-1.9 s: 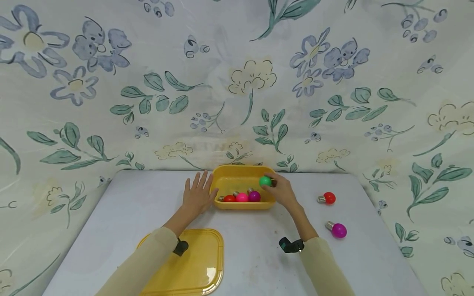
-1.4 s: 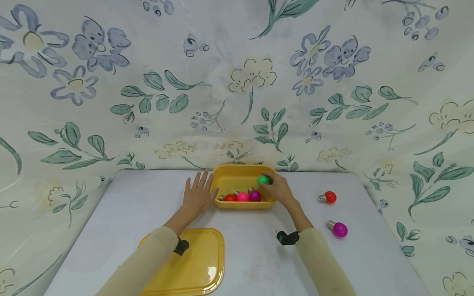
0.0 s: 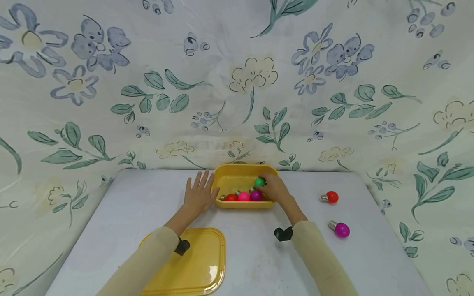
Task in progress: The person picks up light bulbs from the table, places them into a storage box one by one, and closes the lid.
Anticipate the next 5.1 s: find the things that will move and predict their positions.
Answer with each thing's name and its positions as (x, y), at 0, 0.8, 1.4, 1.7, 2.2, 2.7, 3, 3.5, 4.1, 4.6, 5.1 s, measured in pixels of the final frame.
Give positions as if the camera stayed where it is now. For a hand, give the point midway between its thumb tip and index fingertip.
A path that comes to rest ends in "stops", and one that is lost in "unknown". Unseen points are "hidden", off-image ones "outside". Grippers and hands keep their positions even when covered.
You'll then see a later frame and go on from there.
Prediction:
right hand: (245, 182) (246, 183) (246, 184) (246, 184) (248, 182) (257, 181) (269, 186) (293, 198) (320, 216) (323, 224) (324, 227)

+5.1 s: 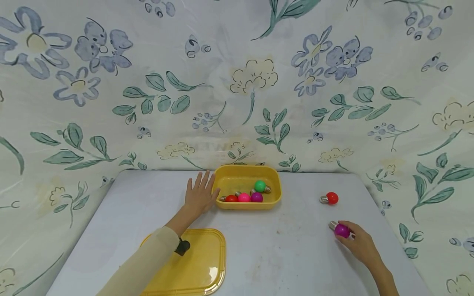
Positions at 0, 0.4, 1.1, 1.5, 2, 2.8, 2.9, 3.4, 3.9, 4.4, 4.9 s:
purple light bulb: (341, 230) (341, 231) (334, 224) (326, 220) (313, 212) (294, 195) (290, 193) (276, 188) (260, 181) (254, 180) (251, 179)
right hand: (324, 228) (326, 228) (320, 224) (312, 219) (299, 211) (280, 195) (277, 193) (263, 187) (247, 181) (240, 179) (237, 180)

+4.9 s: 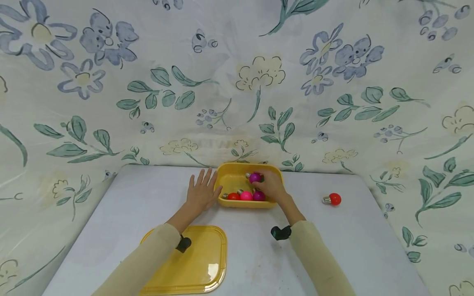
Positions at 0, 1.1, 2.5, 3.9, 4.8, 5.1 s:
right hand: (240, 178) (239, 180) (250, 176) (308, 184) (322, 196) (322, 198)

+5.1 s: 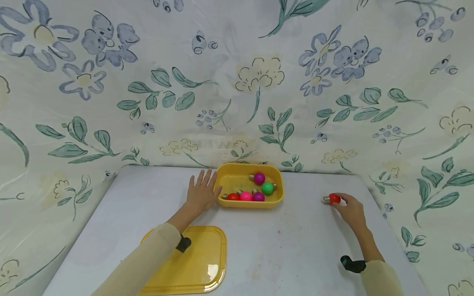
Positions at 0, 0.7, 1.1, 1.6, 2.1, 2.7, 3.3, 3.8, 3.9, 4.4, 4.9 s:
red light bulb: (333, 199) (333, 197) (329, 197) (320, 192) (304, 187) (278, 180) (256, 182) (251, 182) stops
right hand: (321, 198) (321, 197) (318, 197) (309, 191) (293, 187) (266, 180) (244, 182) (239, 182) stops

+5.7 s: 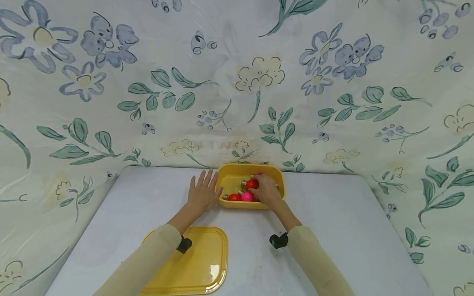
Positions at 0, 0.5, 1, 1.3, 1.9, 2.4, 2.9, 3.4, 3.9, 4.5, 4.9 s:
right hand: (238, 184) (238, 184) (238, 184) (238, 184) (237, 183) (239, 181) (245, 181) (251, 186) (255, 196) (252, 220) (243, 238)

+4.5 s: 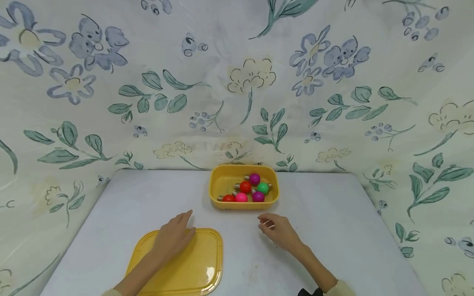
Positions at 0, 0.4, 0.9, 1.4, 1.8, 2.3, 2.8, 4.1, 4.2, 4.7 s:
yellow plastic box lid: (177, 262) (177, 262) (177, 262) (177, 262) (182, 262) (186, 260) (194, 258) (218, 247) (219, 247) (224, 240)
left hand: (182, 218) (161, 229) (135, 239) (129, 247) (133, 247) (139, 246) (149, 245) (174, 243) (175, 242) (179, 238)
right hand: (246, 220) (238, 239) (230, 249) (221, 253) (217, 254) (220, 252) (225, 247) (237, 240) (238, 239) (242, 232)

